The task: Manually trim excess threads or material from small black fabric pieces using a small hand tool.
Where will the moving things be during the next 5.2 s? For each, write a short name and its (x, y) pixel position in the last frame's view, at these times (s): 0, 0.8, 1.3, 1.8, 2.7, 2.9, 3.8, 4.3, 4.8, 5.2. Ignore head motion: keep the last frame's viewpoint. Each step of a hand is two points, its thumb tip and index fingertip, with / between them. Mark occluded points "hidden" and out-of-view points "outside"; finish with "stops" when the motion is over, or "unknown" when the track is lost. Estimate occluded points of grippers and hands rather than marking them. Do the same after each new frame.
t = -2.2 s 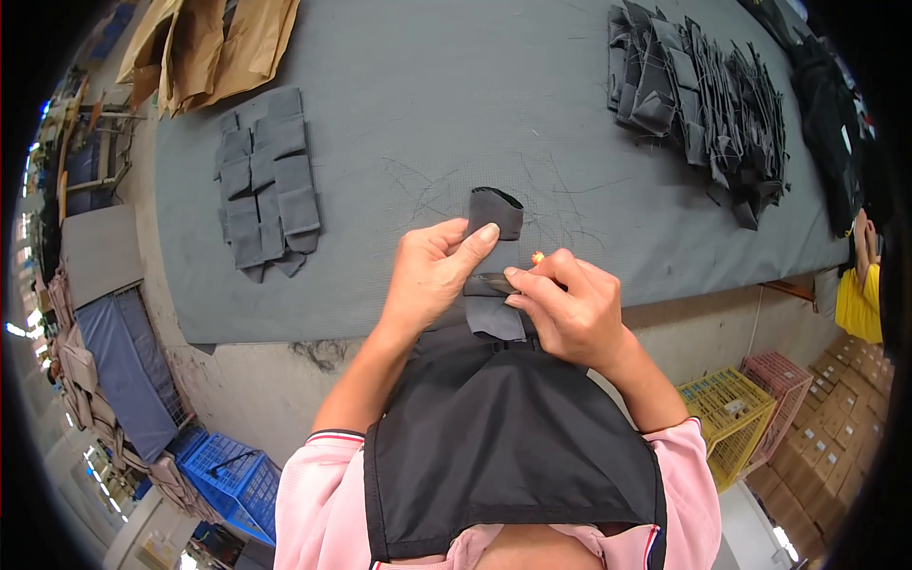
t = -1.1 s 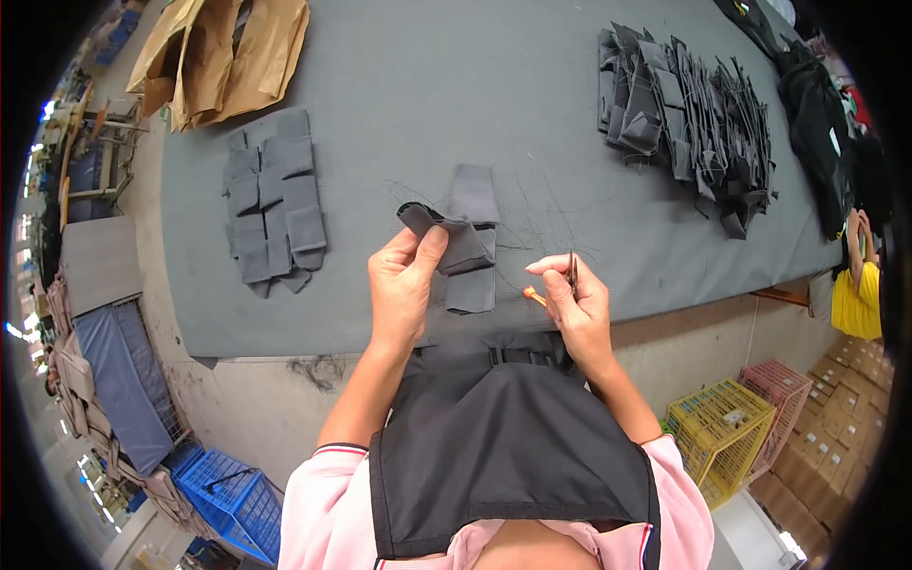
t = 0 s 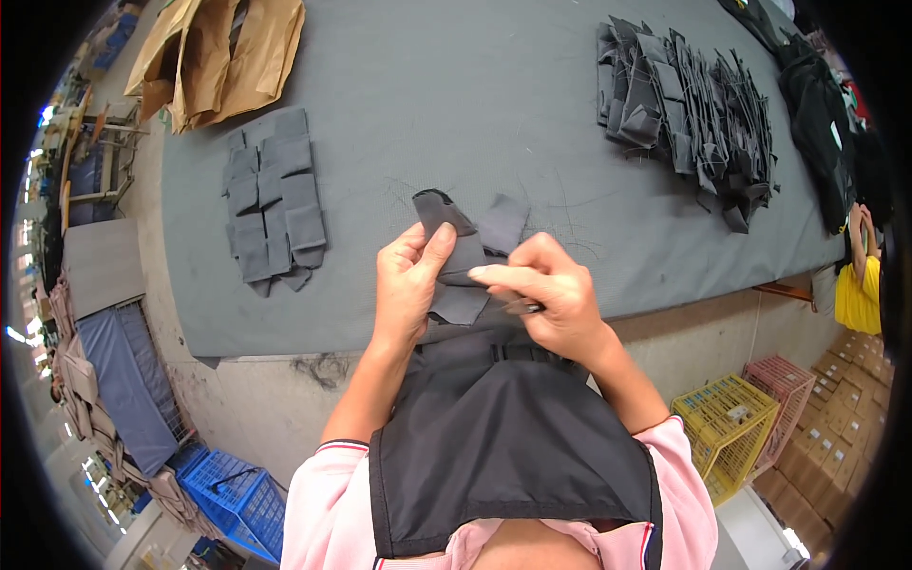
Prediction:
dark gray fabric strip with pockets: (463, 256) (347, 187) (286, 189) (289, 202) stops
dark gray fabric strip with pockets: hidden hidden hidden (665, 94) (550, 166) (519, 191) (489, 243) (486, 259) (480, 277) (480, 282)
black thread snips with orange cord: (522, 304) (460, 268) (625, 279) (684, 164) (581, 216) (548, 246) (513, 217) (549, 246) (514, 257) (517, 265)
left hand: (447, 224)/(458, 227) (275, 239)/(333, 239) (293, 232)/(294, 234) (309, 216)/(300, 190) (557, 229)/(526, 160) (529, 238)/(501, 172) (466, 224)/(472, 212) (459, 193)/(482, 231) (466, 205)/(485, 246) (469, 209)/(485, 251)
right hand: (515, 286)/(489, 273) (443, 266)/(419, 257) (630, 259)/(632, 226) (673, 151)/(680, 136) (557, 208)/(561, 199) (530, 240)/(517, 219) (519, 232)/(502, 200) (529, 251)/(544, 216) (520, 272)/(515, 242) (526, 274)/(524, 246)

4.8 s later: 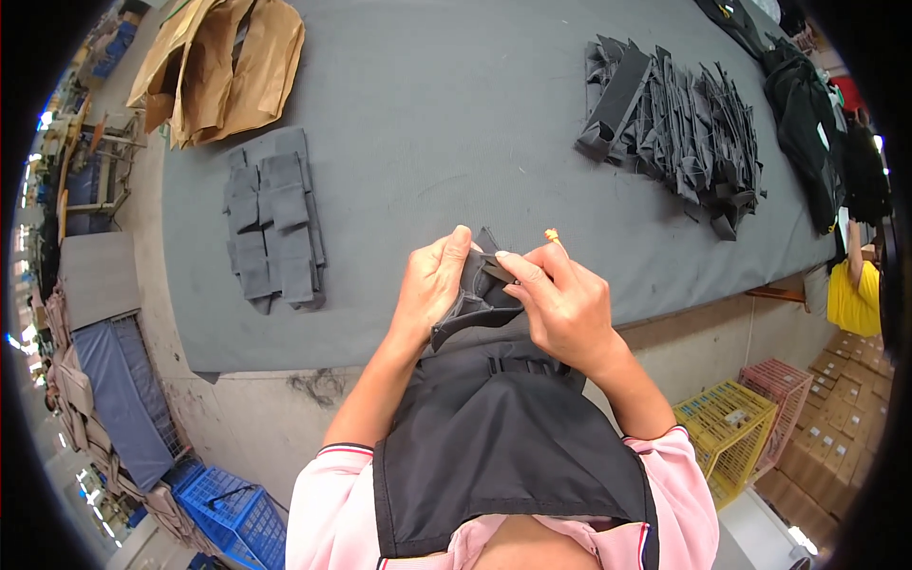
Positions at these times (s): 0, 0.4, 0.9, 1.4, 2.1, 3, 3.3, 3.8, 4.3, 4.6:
dark gray fabric strip with pockets: (476, 292) (476, 297) (476, 299) (456, 334) (455, 337) (466, 316) (501, 292) (495, 265) (486, 248) (482, 246)
black thread snips with orange cord: (507, 272) (511, 280) (502, 282) (485, 312) (481, 318) (512, 333) (533, 355) (535, 300) (517, 301) (511, 301)
left hand: (462, 224)/(480, 263) (464, 227)/(480, 268) (465, 235)/(474, 267) (481, 259)/(484, 303) (486, 263)/(485, 307) (482, 266)/(482, 295) (475, 307)/(489, 273) (478, 322)/(493, 275) (477, 307)/(480, 253) (475, 306)/(479, 252)
right hand: (514, 286)/(509, 258) (519, 289)/(517, 262) (513, 296)/(512, 274) (518, 317)/(502, 304) (515, 321)/(495, 310) (515, 342)/(503, 315) (535, 317)/(528, 305) (527, 292)/(512, 279) (533, 312)/(531, 291) (528, 311)/(527, 292)

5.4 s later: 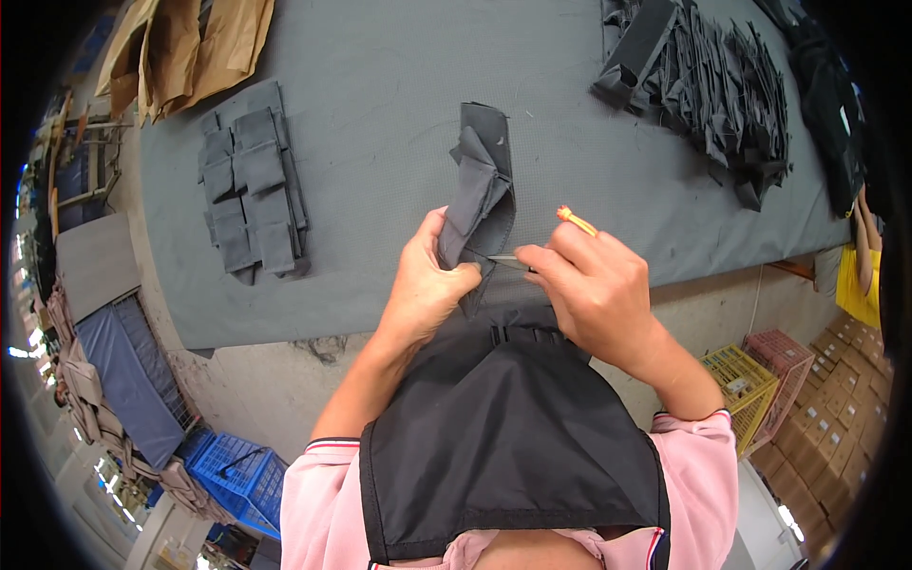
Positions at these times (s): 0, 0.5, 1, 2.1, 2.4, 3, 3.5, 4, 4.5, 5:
dark gray fabric strip with pockets: (480, 199) (461, 196) (459, 192) (457, 193) (464, 194) (426, 183) (451, 176) (455, 183) (459, 183) (448, 176)
black thread snips with orange cord: (516, 259) (497, 254) (510, 251) (512, 260) (501, 254) (526, 230) (498, 232) (489, 237) (488, 238) (494, 228)
left hand: (478, 268)/(475, 207) (476, 259)/(461, 203) (475, 255)/(457, 199) (475, 256)/(457, 200) (479, 254)/(462, 202) (454, 235)/(435, 182) (463, 235)/(439, 175) (457, 244)/(438, 182) (463, 244)/(437, 176) (452, 231)/(427, 169)
right hand: (543, 276)/(542, 266) (528, 266)/(529, 267) (520, 264)/(526, 254) (521, 273)/(532, 264) (511, 265)/(515, 247) (500, 247)/(510, 217) (491, 249)/(503, 214) (504, 245)/(513, 231) (505, 243)/(512, 235) (501, 241)/(507, 217)

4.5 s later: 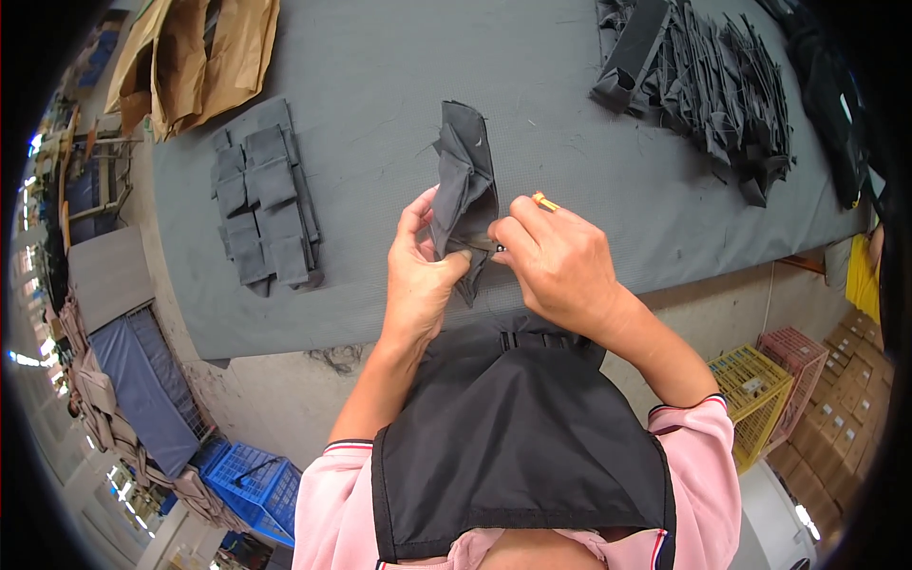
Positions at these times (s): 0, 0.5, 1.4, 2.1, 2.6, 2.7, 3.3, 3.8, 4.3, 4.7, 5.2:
dark gray fabric strip with pockets: (465, 194) (453, 187) (423, 191) (417, 192) (432, 198) (431, 196) (451, 203) (448, 200) (447, 201) (452, 206) (471, 216)
black thread snips with orange cord: (493, 247) (499, 237) (485, 283) (496, 271) (478, 251) (489, 254) (530, 247) (522, 254) (521, 256) (518, 256) (493, 277)
left hand: (470, 253)/(442, 188) (459, 241)/(433, 181) (384, 190)/(450, 175) (380, 198)/(452, 176) (401, 203)/(457, 186) (401, 204)/(457, 185) (417, 210)/(453, 198) (425, 206)/(449, 190) (424, 209)/(444, 189) (429, 210)/(450, 192) (456, 224)/(499, 213)
right hand: (511, 251)/(516, 243) (507, 249)/(511, 225) (481, 292)/(484, 270) (490, 274)/(493, 255) (482, 256)/(487, 241) (486, 258)/(493, 241) (523, 255)/(533, 232) (525, 262)/(529, 242) (522, 266)/(526, 244) (525, 263)/(526, 246) (488, 282)/(493, 260)

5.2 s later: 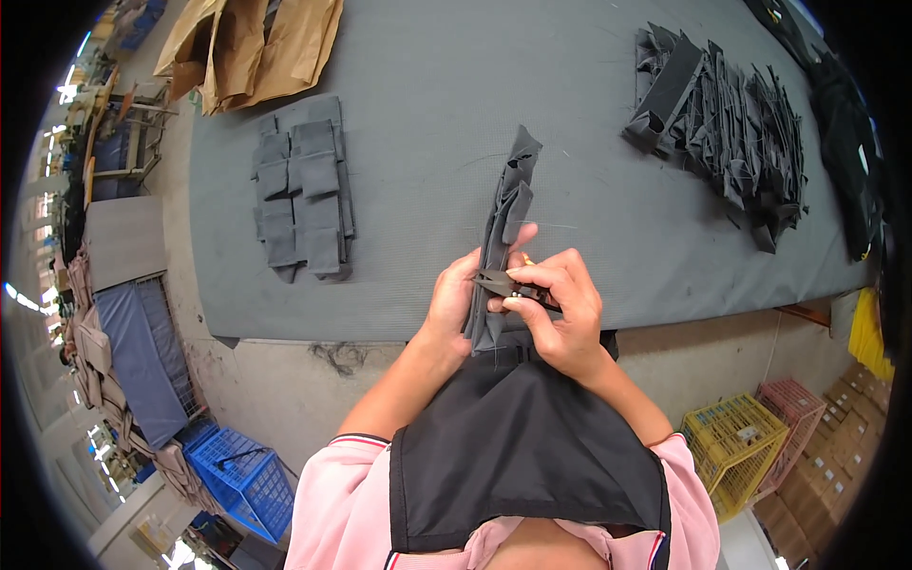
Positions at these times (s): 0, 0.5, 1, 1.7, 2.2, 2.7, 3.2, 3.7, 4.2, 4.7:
dark gray fabric strip with pockets: (500, 232) (498, 230) (495, 245) (504, 256) (506, 259) (509, 260) (517, 259) (528, 283) (522, 281) (514, 291)
black thread snips with orange cord: (516, 289) (515, 291) (535, 308) (563, 252) (573, 261) (553, 258) (560, 243) (594, 215) (584, 224) (598, 242)
left hand: (486, 238)/(526, 233) (482, 239)/(521, 232) (497, 236)/(513, 231) (518, 257)/(520, 241) (526, 267)/(519, 239) (531, 272)/(522, 241) (529, 268)/(522, 224) (530, 233)/(556, 216) (523, 223)/(558, 222) (524, 230)/(555, 229)
right hand: (511, 294)/(518, 273) (514, 296)/(524, 278) (506, 318)/(518, 289) (559, 261)/(569, 237) (566, 261)/(574, 246) (551, 262)/(560, 244) (546, 244)/(563, 217) (581, 219)/(594, 203) (573, 238)/(582, 210) (589, 247)/(602, 222)

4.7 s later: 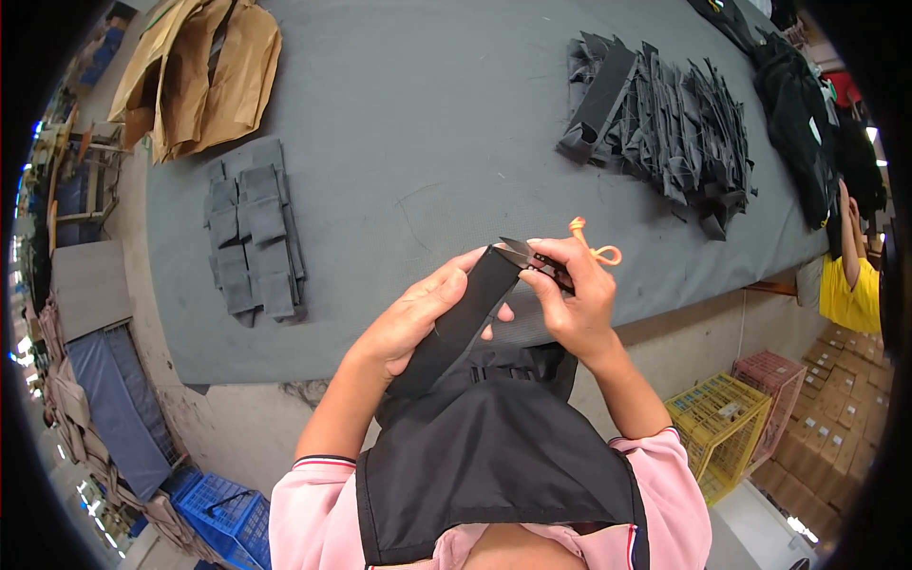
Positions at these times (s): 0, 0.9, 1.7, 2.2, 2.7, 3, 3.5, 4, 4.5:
dark gray fabric strip with pockets: (459, 319) (459, 331) (442, 270) (441, 264) (452, 265) (475, 277) (447, 289) (448, 289) (455, 289)
black thread snips with orange cord: (536, 261) (525, 253) (543, 270) (528, 277) (533, 273) (532, 235) (520, 275) (502, 276) (488, 279)
left hand: (459, 262)/(494, 253) (474, 278)/(504, 273) (476, 287)/(478, 236) (477, 282)/(470, 234) (477, 279)/(462, 233) (499, 311)/(439, 208) (459, 272)/(460, 255) (463, 281)/(464, 263) (471, 285)/(471, 263)
right hand: (528, 267)/(538, 241) (539, 262)/(528, 241) (536, 274)/(541, 255) (518, 282)/(534, 262) (517, 274)/(535, 255) (499, 241)/(517, 252) (500, 279)/(519, 257) (496, 283)/(510, 266) (483, 283)/(494, 265)

